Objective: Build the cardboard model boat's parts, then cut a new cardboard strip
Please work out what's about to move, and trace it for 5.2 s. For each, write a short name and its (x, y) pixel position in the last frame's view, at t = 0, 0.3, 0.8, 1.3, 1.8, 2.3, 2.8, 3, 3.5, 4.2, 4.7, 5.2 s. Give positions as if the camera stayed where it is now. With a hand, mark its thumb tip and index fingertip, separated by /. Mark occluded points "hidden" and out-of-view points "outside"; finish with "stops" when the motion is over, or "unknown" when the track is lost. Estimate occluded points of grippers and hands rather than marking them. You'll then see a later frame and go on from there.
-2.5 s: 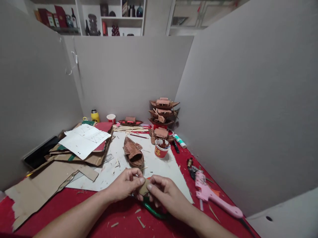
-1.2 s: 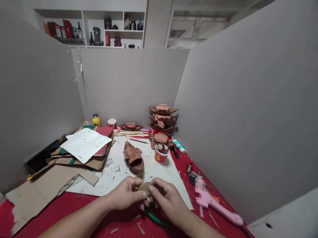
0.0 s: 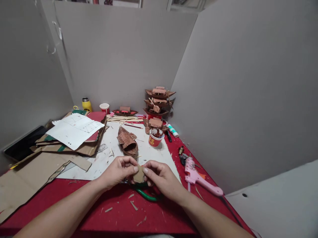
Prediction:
small brown cardboard piece: (139, 175) (139, 176) (140, 171) (140, 172) (140, 172) (140, 172) (140, 172) (141, 174) (140, 173) (139, 169) (136, 167) (134, 167)
left hand: (142, 169)/(139, 170) (141, 168)/(138, 172) (139, 167)/(137, 166) (141, 171)/(138, 168) (141, 170)/(138, 167) (141, 170)/(141, 167) (143, 172)/(146, 168) (141, 169)/(146, 168) (141, 168)/(139, 169) (139, 169)/(143, 162) (136, 167)/(138, 162) (135, 165)/(134, 162)
right hand: (142, 168)/(143, 174) (143, 167)/(144, 176) (142, 170)/(143, 176) (141, 169)/(143, 174) (141, 169)/(143, 173) (140, 175)/(142, 174) (138, 177)/(141, 177) (141, 174)/(142, 175) (138, 179)/(141, 182) (143, 167)/(143, 175) (157, 150)/(158, 155) (160, 137)/(163, 131)

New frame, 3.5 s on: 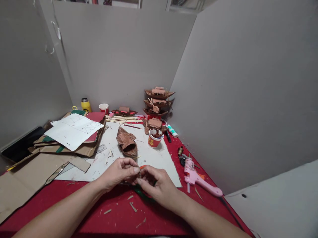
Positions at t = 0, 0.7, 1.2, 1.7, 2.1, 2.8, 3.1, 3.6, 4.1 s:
small brown cardboard piece: (139, 174) (138, 170) (135, 168) (133, 168) (133, 168) (131, 164) (130, 160) (130, 163) (131, 165)
thin blue paintbrush: hidden hidden hidden hidden (162, 137) (174, 132) (182, 134) (159, 152) (155, 153)
left hand: (140, 169)/(138, 170) (138, 170)/(142, 163) (135, 168)/(137, 163) (135, 166)/(133, 163) (133, 164)/(134, 162) (131, 160)/(134, 158) (129, 158)/(131, 153) (128, 160)/(132, 156) (130, 162)/(134, 160)
right hand: (137, 180)/(140, 183) (142, 168)/(143, 176) (157, 151)/(157, 156) (160, 138)/(162, 131) (155, 137)/(153, 133) (174, 130)/(172, 132) (188, 130)/(187, 135) (169, 143)/(167, 149) (165, 146)/(163, 149)

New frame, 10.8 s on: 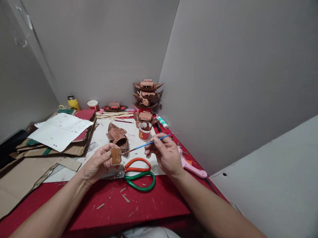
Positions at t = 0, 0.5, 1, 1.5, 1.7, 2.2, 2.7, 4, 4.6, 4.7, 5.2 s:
small brown cardboard piece: (116, 156) (116, 156) (119, 161) (120, 161) (120, 161) (119, 160) (118, 158) (119, 159) (117, 157) (117, 157) (124, 165)
thin blue paintbrush: (145, 145) (145, 147) (146, 142) (147, 142) (147, 144) (147, 143) (146, 150) (145, 148) (147, 146) (149, 143) (140, 138)
left hand: (112, 153)/(116, 148) (113, 153)/(117, 148) (116, 158)/(119, 153) (116, 158)/(119, 153) (116, 158)/(120, 153) (116, 157)/(119, 152) (116, 155)/(120, 152) (116, 155)/(120, 153) (114, 154)/(118, 150) (114, 154)/(118, 150) (123, 161)/(124, 159)
right hand: (154, 139)/(152, 141) (154, 140)/(152, 142) (156, 137)/(154, 139) (157, 138)/(155, 140) (156, 139)/(154, 141) (156, 139)/(154, 141) (153, 143)/(151, 146) (154, 144)/(151, 146) (155, 140)/(153, 142) (157, 138)/(155, 140) (143, 140)/(139, 137)

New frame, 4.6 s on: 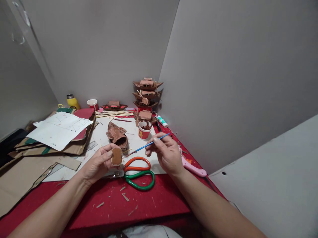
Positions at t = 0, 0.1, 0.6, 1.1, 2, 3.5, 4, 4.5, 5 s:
small brown cardboard piece: (117, 156) (117, 156) (123, 164) (123, 165) (123, 165) (127, 177) stops
thin blue paintbrush: (147, 145) (149, 142) (140, 138) (136, 142) (135, 142) (132, 146) (129, 150) (129, 150) (133, 146)
left hand: (114, 153)/(118, 149) (114, 153)/(118, 149) (123, 160)/(124, 159) (123, 161)/(124, 158) (122, 161)/(124, 159) (128, 175)/(130, 171) stops
right hand: (154, 139)/(153, 141) (157, 137)/(155, 139) (143, 139)/(139, 136) (137, 145)/(132, 142) (139, 145)/(133, 141) (136, 150)/(130, 146) (134, 152)/(126, 149) (133, 153)/(126, 149) (136, 149)/(130, 144)

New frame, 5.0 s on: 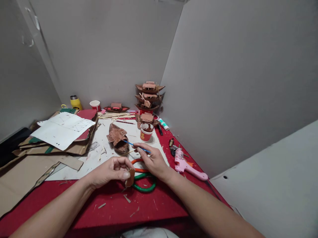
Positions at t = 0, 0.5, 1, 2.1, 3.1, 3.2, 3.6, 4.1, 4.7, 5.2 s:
small brown cardboard piece: (130, 178) (130, 177) (130, 177) (130, 178) (130, 174) (130, 173) (125, 165) (120, 155) (114, 145) (108, 141)
thin blue paintbrush: (136, 147) (137, 144) (141, 142) (150, 137) (154, 130) stops
left hand: (131, 176)/(134, 172) (132, 176)/(134, 172) (131, 175)/(133, 172) (131, 175)/(133, 171) (131, 172)/(132, 169) (131, 171)/(133, 167) (132, 175)/(137, 165) (139, 170)/(137, 172) (112, 142)/(112, 140) (105, 137)/(106, 136)
right hand: (138, 150)/(133, 145) (140, 148)/(134, 144) (143, 145)/(138, 142) (151, 137)/(148, 137) (151, 148)/(150, 138) (138, 170)/(133, 155) (119, 202)/(108, 186) (116, 200)/(108, 190) (141, 164)/(137, 163) (130, 161)/(128, 159)

